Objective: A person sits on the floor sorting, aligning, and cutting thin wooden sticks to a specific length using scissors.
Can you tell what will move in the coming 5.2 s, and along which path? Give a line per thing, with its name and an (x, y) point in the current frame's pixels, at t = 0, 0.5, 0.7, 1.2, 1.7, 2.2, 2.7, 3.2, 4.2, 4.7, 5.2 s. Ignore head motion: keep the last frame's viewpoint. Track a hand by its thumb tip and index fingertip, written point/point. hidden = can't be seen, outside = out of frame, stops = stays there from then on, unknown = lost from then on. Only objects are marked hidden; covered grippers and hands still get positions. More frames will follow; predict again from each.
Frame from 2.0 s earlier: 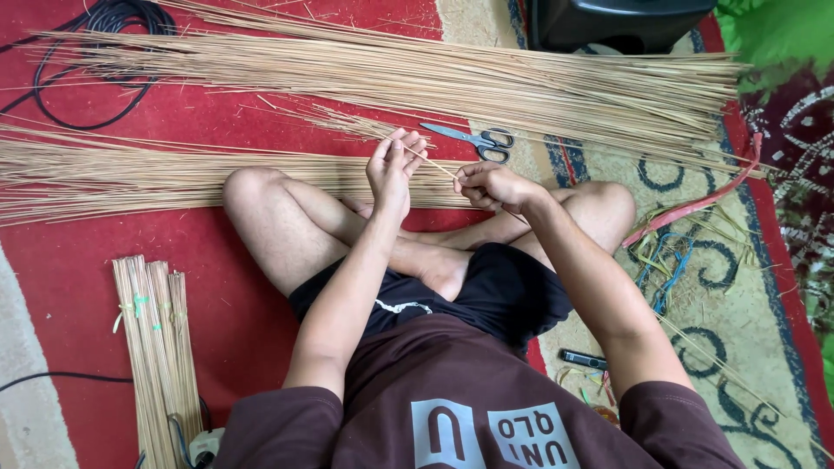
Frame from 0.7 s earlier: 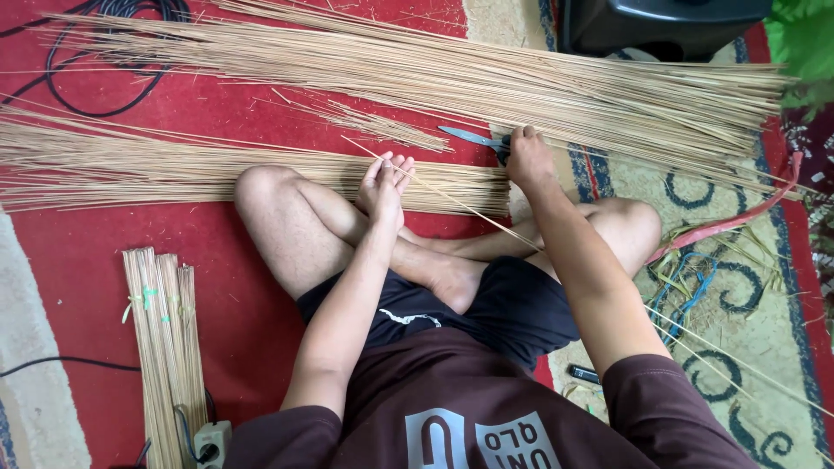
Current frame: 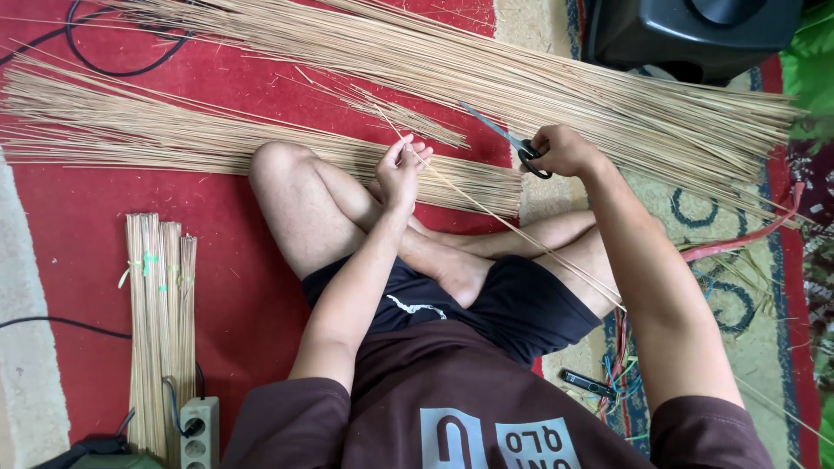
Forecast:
black-handled scissors: (513, 141) (463, 151) (459, 148) (457, 138) (457, 138) (455, 140) (453, 142) (454, 144) (513, 138) (508, 140) (502, 162)
few long thin wooden sticks: (537, 245) (530, 249) (528, 250) (528, 253) (528, 254) (528, 256) (528, 256) (528, 256) (555, 269) (550, 271) (543, 259)
left hand: (405, 147)/(409, 135) (413, 153)/(419, 143) (416, 152)/(423, 143) (422, 153)/(429, 145) (423, 156)/(429, 148) (425, 159)/(432, 151) (424, 160)/(433, 153) (424, 159)/(432, 153) (403, 154)/(409, 147) (397, 156)/(403, 149) (396, 146)/(401, 138)
right hand: (523, 169)/(533, 152) (462, 176)/(496, 168) (460, 171)/(492, 162) (462, 164)/(493, 145) (459, 164)/(495, 145) (457, 163)/(500, 145) (455, 167)/(496, 149) (460, 170)/(493, 154) (531, 163)/(537, 144) (529, 164)/(534, 149) (478, 169)/(472, 185)

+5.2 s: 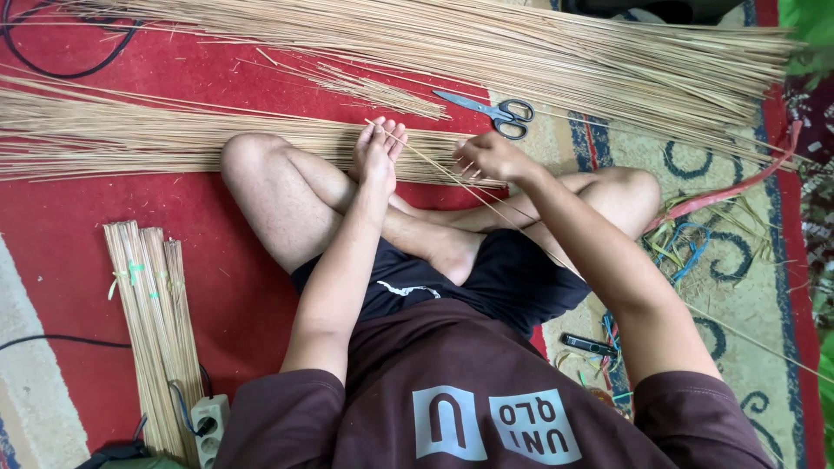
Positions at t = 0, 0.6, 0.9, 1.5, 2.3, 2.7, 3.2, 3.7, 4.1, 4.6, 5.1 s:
few long thin wooden sticks: (537, 228) (632, 201) (572, 183) (545, 167) (469, 155) (370, 153) (294, 138) (286, 139) stops
left hand: (376, 128)/(380, 119) (344, 103)/(305, 101) (425, 159)/(439, 143) (436, 156)/(445, 145) (444, 154)/(447, 152) (432, 163)/(434, 157) (395, 149)/(397, 148) (377, 156)/(381, 155) (368, 160)/(366, 158) (372, 162)/(373, 146) (384, 169)/(394, 155)
right hand: (460, 142)/(457, 160) (473, 148)/(474, 158) (450, 153)/(454, 159) (482, 158)/(479, 157) (490, 162)/(492, 164) (498, 166)/(503, 167) (531, 165)/(532, 164) (512, 172)/(510, 168) (508, 174)/(507, 169) (513, 169)/(512, 161) (512, 175)/(506, 168)

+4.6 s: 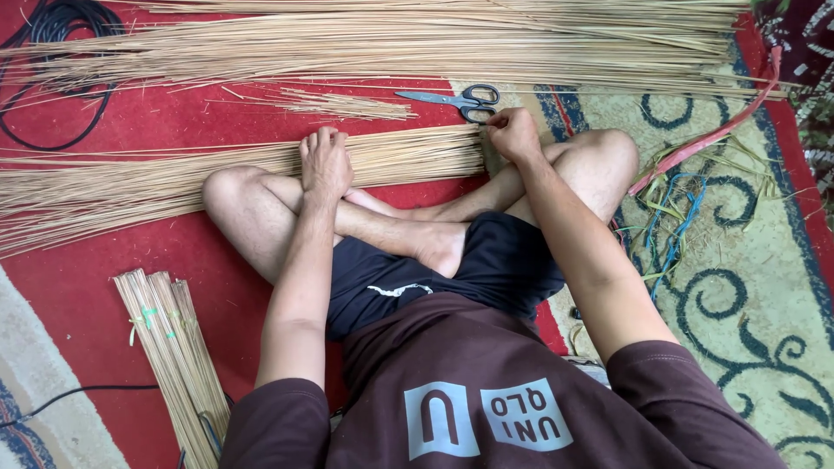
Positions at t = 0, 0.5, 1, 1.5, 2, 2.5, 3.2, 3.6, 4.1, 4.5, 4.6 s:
black-handled scissors: (453, 100) (453, 100) (453, 100) (453, 100) (453, 100) (453, 100) (456, 108) (451, 106) (449, 106) (451, 119) (451, 119)
single thin wooden stick: hidden hidden hidden hidden hidden hidden hidden hidden (411, 89) (343, 113) (318, 121)
left hand: (346, 154)/(344, 139) (359, 159)/(366, 143) (361, 161)/(368, 146) (360, 160)/(367, 147) (360, 160)/(367, 147) (360, 163)/(364, 147) (361, 165)/(366, 147) (363, 166)/(365, 144) (365, 164)/(366, 142) (394, 135)/(400, 113) (412, 129)/(414, 104)
right hand: (488, 131)/(487, 124) (487, 137)/(479, 132) (481, 134)/(474, 129) (488, 133)/(482, 127) (490, 131)/(479, 124) (483, 107)/(486, 101) (491, 119)/(486, 109) (472, 115)/(463, 106) (480, 100)/(470, 104) (466, 108)/(451, 106) (449, 114)/(435, 111)

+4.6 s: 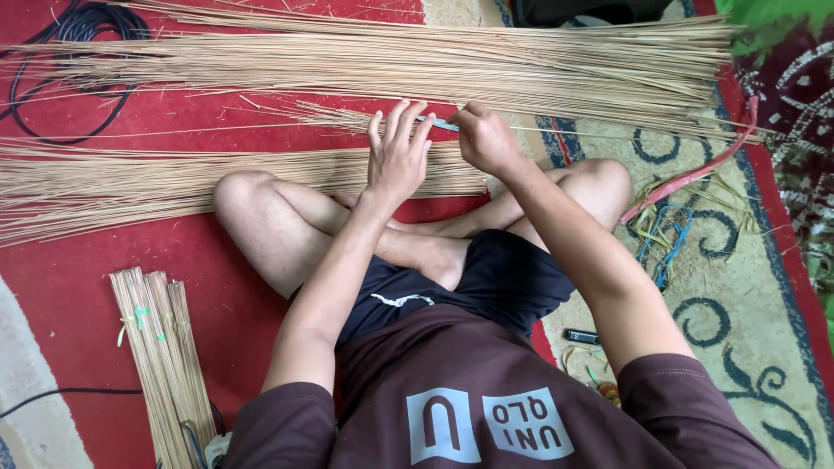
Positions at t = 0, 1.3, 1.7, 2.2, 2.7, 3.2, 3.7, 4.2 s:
single thin wooden stick: (339, 125) (293, 145) (270, 143) (274, 150) (269, 154) hidden hidden hidden
few long thin wooden sticks: hidden hidden hidden hidden hidden (268, 157) (279, 138) (274, 166)
left hand: (428, 140)/(433, 116) (411, 156)/(410, 148) (403, 144)/(401, 143) (386, 161)/(389, 158) (383, 165)/(385, 161) (381, 166)/(386, 160) (392, 133)/(386, 137) (401, 142)/(395, 152)
right hand: (464, 128)/(451, 125) (474, 155)/(474, 151) (484, 148)/(483, 146) (486, 158)/(487, 152) (483, 166)/(483, 160) (485, 161)/(485, 156) (504, 130)/(505, 117) (501, 119)/(509, 104)

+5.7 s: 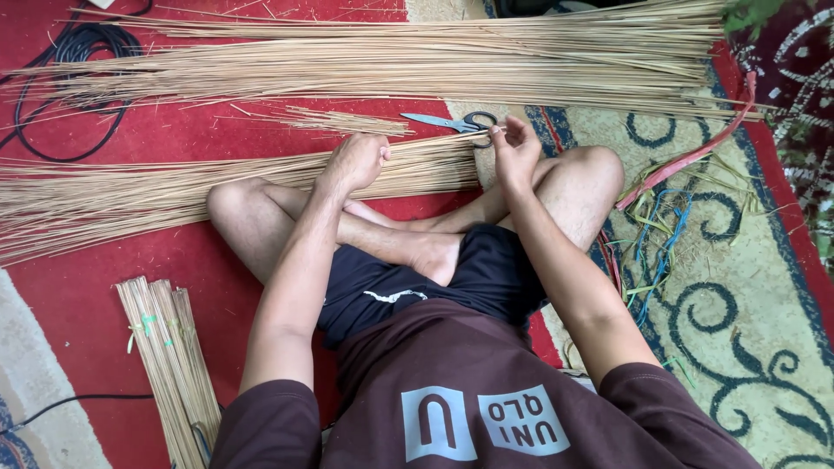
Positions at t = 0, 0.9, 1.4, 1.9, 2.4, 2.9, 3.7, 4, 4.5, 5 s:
few long thin wooden sticks: (267, 176) (321, 164) (426, 156) (439, 168) (545, 184) (569, 203) (563, 225) (562, 211) (546, 201) (559, 203)
left hand: (379, 159)/(384, 162) (395, 163)/(400, 160) (399, 164)/(404, 160) (417, 173)/(420, 178) (410, 174)/(410, 177) (414, 176)/(417, 174) (409, 161)/(402, 140) (357, 138)/(334, 131) (320, 137)/(317, 120) (344, 148)/(349, 135)
right hand: (494, 127)/(511, 116) (456, 165)/(458, 158) (459, 164)/(462, 160) (454, 176)/(458, 173) (467, 179)/(466, 176) (464, 184)/(463, 190) (454, 181)/(447, 183) (463, 175)/(451, 185) (470, 178)/(461, 190) (423, 172)/(423, 178)

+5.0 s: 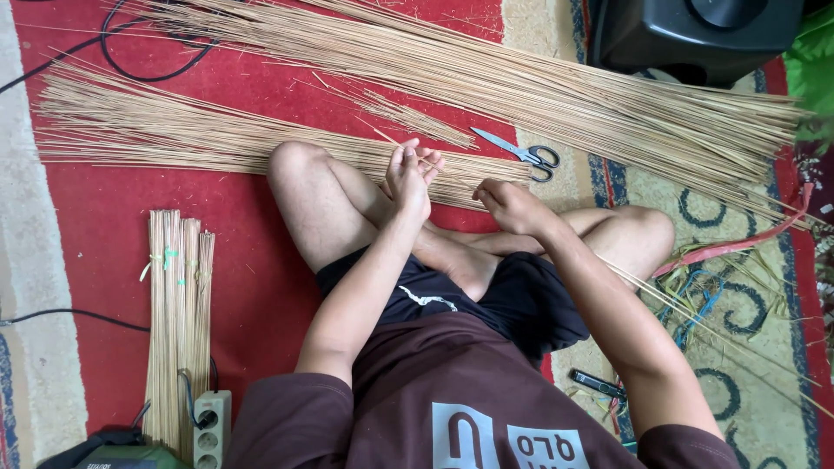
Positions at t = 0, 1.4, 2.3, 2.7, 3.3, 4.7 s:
black-handled scissors: (521, 154) (550, 144) (489, 143) (484, 143) (481, 145) (518, 148)
few long thin wooden sticks: (599, 261) (564, 266) (561, 280) (561, 279) (561, 277) (550, 268)
left hand: (406, 149)/(414, 138) (415, 155)/(422, 146) (448, 161)/(452, 149) (448, 162)/(452, 154) (447, 167)/(451, 155) (429, 166)/(436, 160)
right hand: (480, 195)/(475, 200) (581, 164)/(585, 151) (484, 170)/(526, 152) (483, 172)/(521, 150) (484, 173)/(521, 150) (540, 166)/(542, 153)

